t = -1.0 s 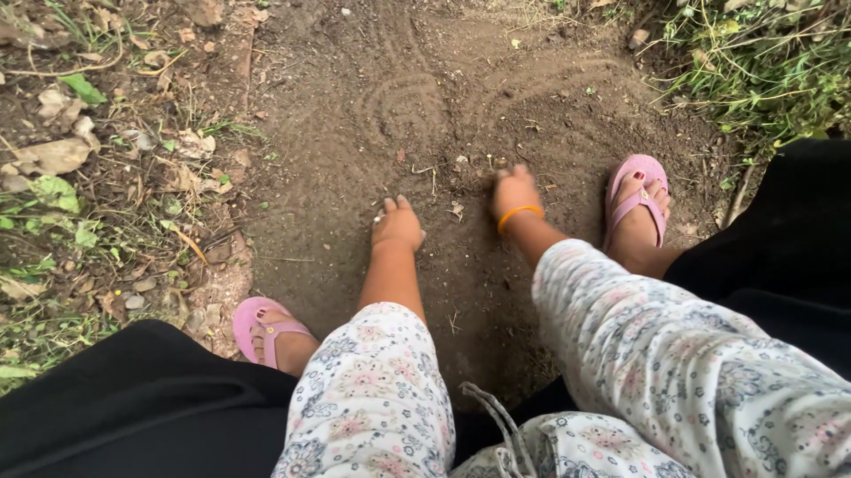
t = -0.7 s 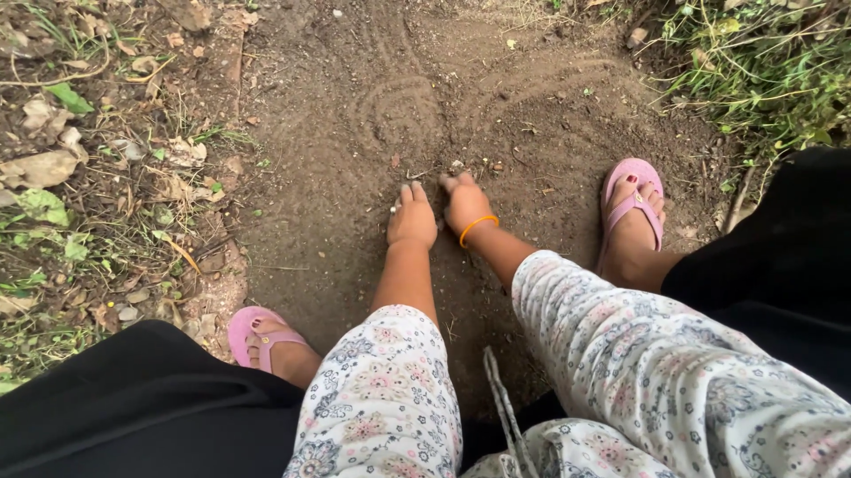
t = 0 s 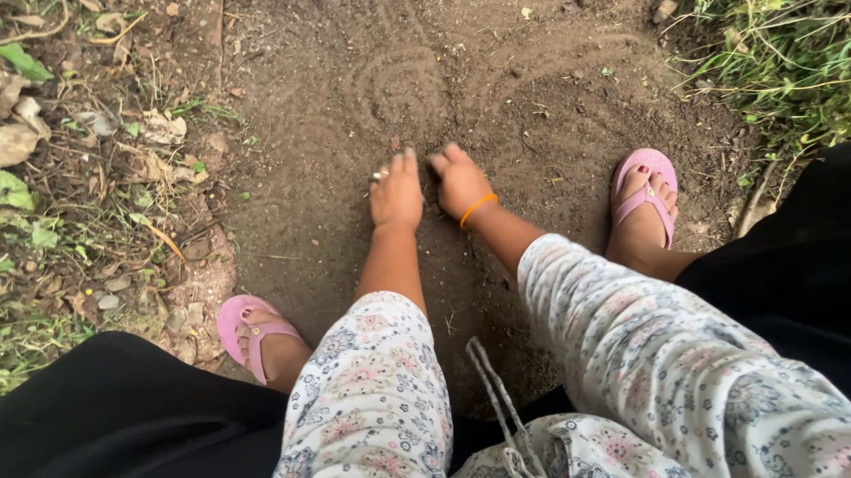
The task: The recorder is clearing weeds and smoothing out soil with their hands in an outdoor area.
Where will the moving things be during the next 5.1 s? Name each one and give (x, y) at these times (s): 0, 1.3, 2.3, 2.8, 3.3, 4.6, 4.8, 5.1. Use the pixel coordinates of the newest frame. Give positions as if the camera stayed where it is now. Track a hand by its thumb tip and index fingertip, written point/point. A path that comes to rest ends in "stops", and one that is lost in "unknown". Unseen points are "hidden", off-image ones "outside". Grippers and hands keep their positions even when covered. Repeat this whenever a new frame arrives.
clump of soil and plant debris: (428, 181) (428, 196) (415, 162) (395, 174) (166, 109) hidden hidden hidden
left hand: (414, 180)/(411, 149) (412, 184)/(412, 177) (412, 171)/(413, 157) (389, 188)/(387, 176) (143, 132)/(79, 114) (415, 186)/(380, 169) (448, 163)/(427, 126) (356, 187)/(309, 195)
right hand: (447, 186)/(433, 165) (441, 213)/(428, 171) (420, 169)/(418, 152) (399, 183)/(394, 169) (175, 120)/(182, 104) (477, 169)/(500, 134) (454, 159)/(445, 129) (539, 110)/(579, 97)

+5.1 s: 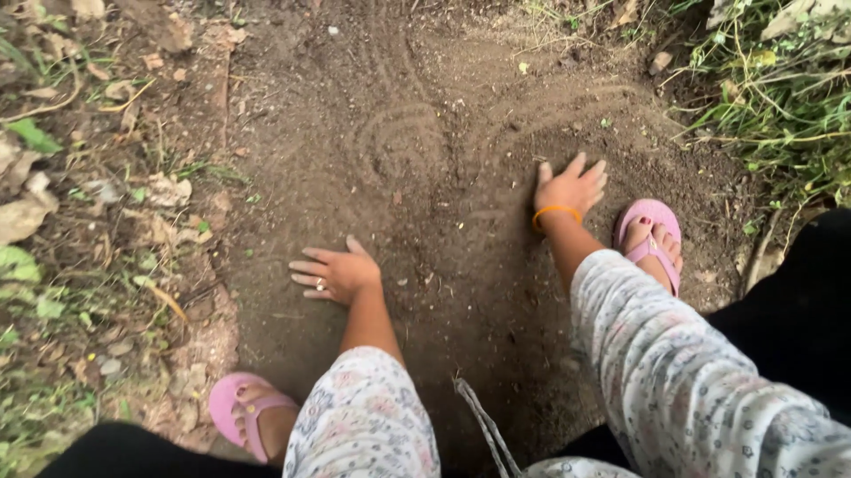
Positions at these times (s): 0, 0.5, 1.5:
left hand: (353, 240)/(304, 247) (397, 158)/(359, 127) (378, 135)/(330, 131)
right hand: (545, 164)/(586, 152) (518, 121)/(531, 104) (480, 77)/(506, 48)

